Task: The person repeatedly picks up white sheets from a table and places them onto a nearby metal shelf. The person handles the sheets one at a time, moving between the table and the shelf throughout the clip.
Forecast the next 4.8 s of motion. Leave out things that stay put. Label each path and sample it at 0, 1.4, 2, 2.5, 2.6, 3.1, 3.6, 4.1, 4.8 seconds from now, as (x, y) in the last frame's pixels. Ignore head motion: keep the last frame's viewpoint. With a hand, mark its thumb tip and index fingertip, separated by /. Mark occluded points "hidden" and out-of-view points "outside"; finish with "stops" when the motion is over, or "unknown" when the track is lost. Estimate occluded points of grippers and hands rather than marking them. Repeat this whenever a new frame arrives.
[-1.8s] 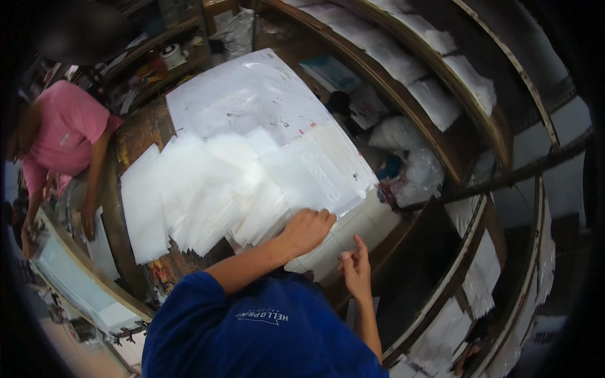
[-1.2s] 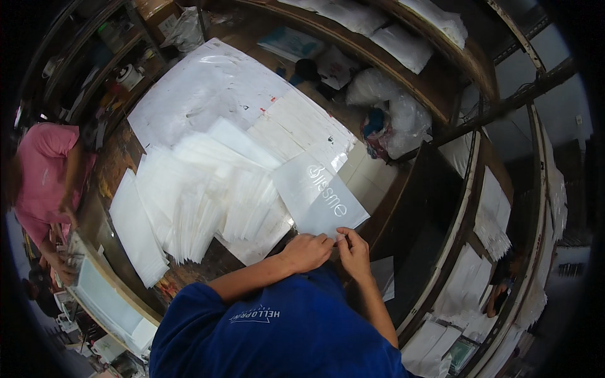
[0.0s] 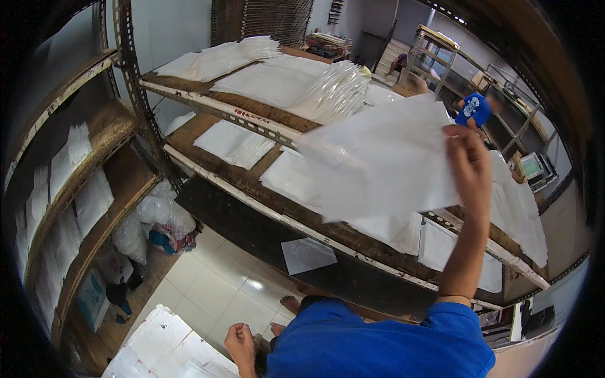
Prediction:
translucent white printed sheet: hidden hidden outside outside outside outside (166, 352) (163, 349) (174, 343)
left hand: (245, 327)/(245, 328) (243, 364)/(241, 363) outside outside outside (163, 374)/outside (202, 335)/(195, 334) (202, 332)/(197, 330) (213, 330)/(207, 328)
right hand: (451, 146)/(444, 135) (258, 291)/(259, 293) (268, 277)/(268, 277) (296, 286)/(297, 286) (297, 287)/(299, 286) (286, 286)/(289, 286) (283, 291)/(285, 292) (259, 301)/(265, 300) (205, 316)/(199, 313)

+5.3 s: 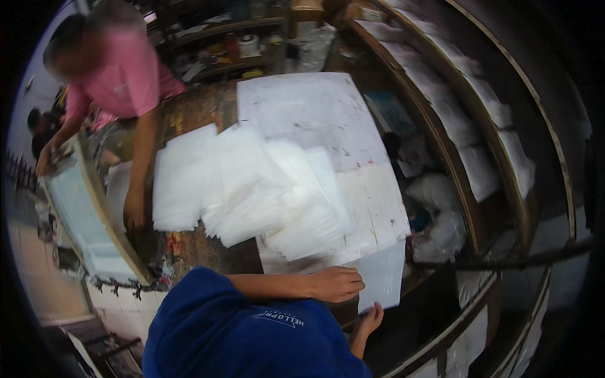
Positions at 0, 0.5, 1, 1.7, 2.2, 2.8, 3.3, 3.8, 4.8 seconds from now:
translucent white printed sheet: (380, 276) (368, 313) (361, 305) (350, 331) (350, 328) (391, 329) outside hidden hidden
translucent white printed sheet: hidden hidden (257, 150) (321, 157) (378, 230) (382, 247) (378, 307) (345, 372) outside
left hand: (354, 291)/(356, 287) (284, 229)/(283, 222) (292, 166)/(284, 159) (345, 177)/(346, 174) (363, 267)/(368, 262) (354, 271)/(361, 266) (362, 301)/(369, 297) (341, 355)/(346, 354) outside
right hand: (372, 308)/(376, 302) (377, 316)/(380, 314) (364, 315)/(365, 313) (355, 331)/(354, 329) (353, 343)/(353, 341) (390, 344)/(394, 334) unknown

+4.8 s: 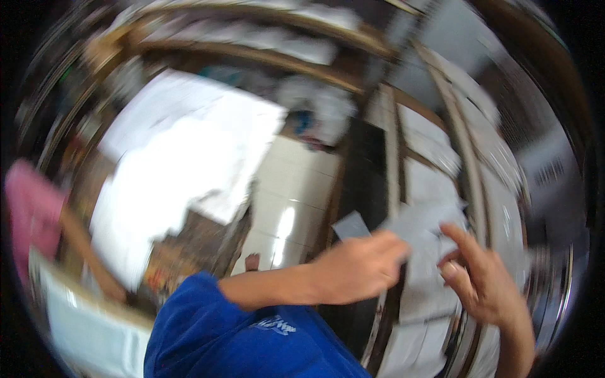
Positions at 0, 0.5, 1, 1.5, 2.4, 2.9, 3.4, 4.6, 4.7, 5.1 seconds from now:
translucent white printed sheet: (423, 232) (412, 205) (510, 312) (473, 348) hidden hidden outside stops
translucent white printed sheet: hidden hidden hidden hidden (144, 153) (174, 155) (278, 96) outside outside outside
left hand: (378, 266)/(389, 250) (339, 252)/(337, 229) (294, 209)/(293, 204) (319, 214)/(319, 209) (192, 145)/(184, 143) (160, 145)/(156, 135) (253, 120)/(258, 114) (348, 253)/(346, 245) (348, 259)/(346, 253) (346, 262)/(343, 257)
right hand: (452, 260)/(455, 231) (455, 199)/(456, 205) unknown

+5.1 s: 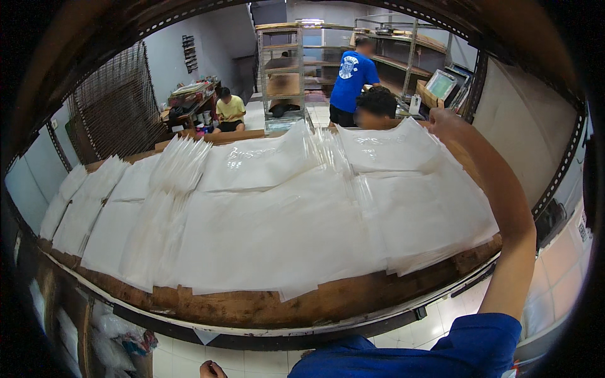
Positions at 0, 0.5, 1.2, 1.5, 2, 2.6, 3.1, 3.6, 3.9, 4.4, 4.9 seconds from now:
translucent white printed sheet: hidden hidden hidden hidden hidden hidden outside outside (166, 374) (220, 280) (426, 206)
left hand: (213, 364)/(211, 362) outside unknown
right hand: (427, 127)/(431, 126) (171, 119)/(153, 102) unknown

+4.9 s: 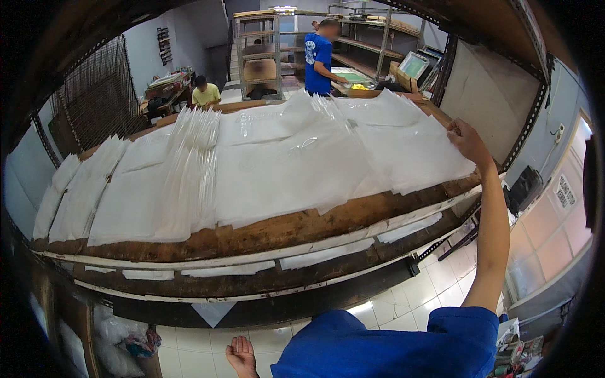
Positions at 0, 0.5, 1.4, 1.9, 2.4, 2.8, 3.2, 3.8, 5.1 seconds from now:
translucent white printed sheet: hidden hidden hidden hidden hidden outside outside (261, 341) (331, 273)
left hand: (228, 346)/(233, 339) (244, 346)/(247, 339) outside unknown
right hand: (451, 134)/(452, 129) (470, 127)/(472, 125) (256, 338)/(259, 338) (238, 331)/(241, 329) (242, 344)/(245, 342) outside (209, 377)/(208, 376) (279, 312)/(275, 312) (346, 249)/(340, 244)

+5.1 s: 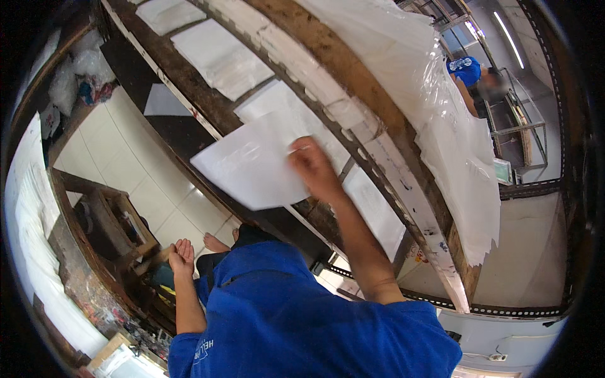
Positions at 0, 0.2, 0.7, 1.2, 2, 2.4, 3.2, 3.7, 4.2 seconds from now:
translucent white printed sheet: (253, 163) (321, 143) (390, 164) (389, 161) (391, 165) (397, 162) hidden hidden hidden
translucent white printed sheet: hidden hidden hidden hidden hidden hidden hidden (43, 256) (34, 213)
left hand: (170, 243)/(180, 239) (184, 263)/(190, 264) (211, 269)/(215, 268) (213, 279)/(216, 278) (209, 276)/(212, 274) (210, 267)/(213, 267) (33, 263)/(36, 260) (38, 256)/(40, 261) unknown
right hand: (291, 160)/(293, 151) (394, 158)/(395, 155) (415, 185)/(416, 186) (412, 185)/(415, 186) (415, 188)/(419, 184) (424, 181)/(428, 176) (242, 159)/(242, 151) (170, 178)/(171, 172) (138, 186)/(138, 179)

